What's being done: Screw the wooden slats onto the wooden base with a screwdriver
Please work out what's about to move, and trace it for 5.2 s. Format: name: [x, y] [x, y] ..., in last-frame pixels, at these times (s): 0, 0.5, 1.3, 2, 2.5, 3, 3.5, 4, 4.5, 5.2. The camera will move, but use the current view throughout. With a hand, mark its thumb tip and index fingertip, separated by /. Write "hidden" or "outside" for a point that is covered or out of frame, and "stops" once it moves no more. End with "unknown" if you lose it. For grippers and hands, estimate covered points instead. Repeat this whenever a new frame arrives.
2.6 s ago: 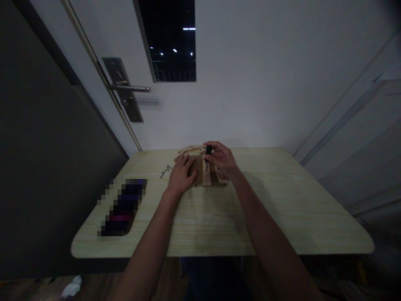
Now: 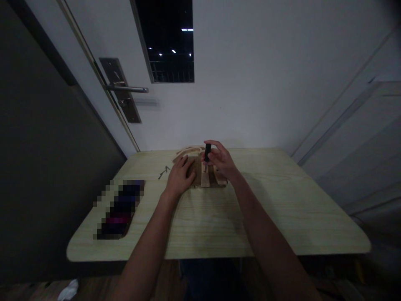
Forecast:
right hand: [206, 154]/[203, 144] [202, 157]/[203, 144] [202, 160]/[202, 144] [205, 159]/[199, 158] [202, 161]/[204, 156] [200, 163]/[202, 147] stops

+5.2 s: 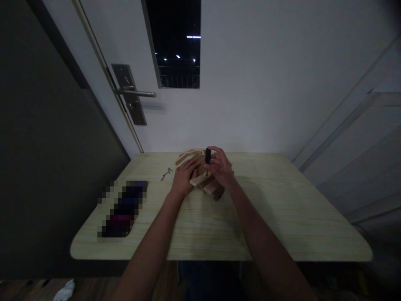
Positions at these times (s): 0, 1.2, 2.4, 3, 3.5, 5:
right hand: [203, 165]/[207, 149] [206, 163]/[199, 160] [206, 161]/[206, 148] [207, 161]/[206, 148] [203, 163]/[209, 148] [205, 162]/[206, 147]

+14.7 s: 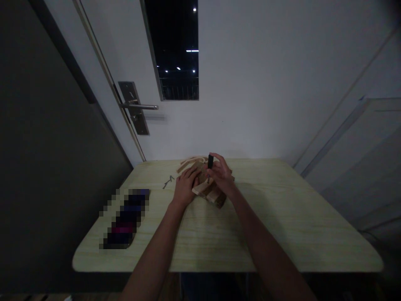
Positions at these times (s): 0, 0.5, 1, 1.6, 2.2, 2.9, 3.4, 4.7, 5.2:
left hand: [197, 179]/[200, 171] [198, 179]/[201, 170] [197, 179]/[201, 171] [197, 179]/[201, 171] [197, 179]/[200, 171] [198, 179]/[201, 170] [197, 179]/[201, 171] [204, 190]/[208, 178] [209, 192]/[206, 176]
right hand: [206, 169]/[209, 155] [209, 167]/[208, 154] [206, 168]/[208, 152] [205, 168]/[210, 152] [203, 171]/[208, 155] [209, 168]/[207, 154] [208, 168]/[207, 155] [213, 167]/[210, 157] [214, 168]/[212, 156]

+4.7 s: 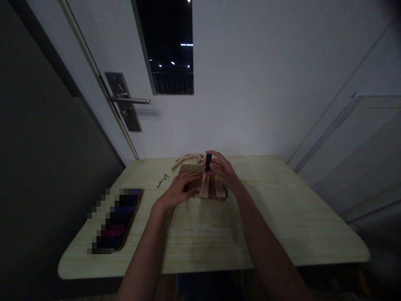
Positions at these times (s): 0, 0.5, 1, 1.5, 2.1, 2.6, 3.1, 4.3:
left hand: [199, 188]/[204, 176] [205, 190]/[202, 174] [205, 194]/[201, 171] [208, 194]/[203, 171] [207, 193]/[203, 174] [207, 195]/[203, 174] [207, 195]/[203, 175] [210, 173]/[203, 155]
right hand: [209, 165]/[206, 154] [210, 165]/[207, 153] [209, 167]/[208, 155] [210, 168]/[206, 154] [208, 168]/[205, 161] [209, 170]/[204, 156] [204, 175]/[203, 158] [205, 177]/[206, 158]

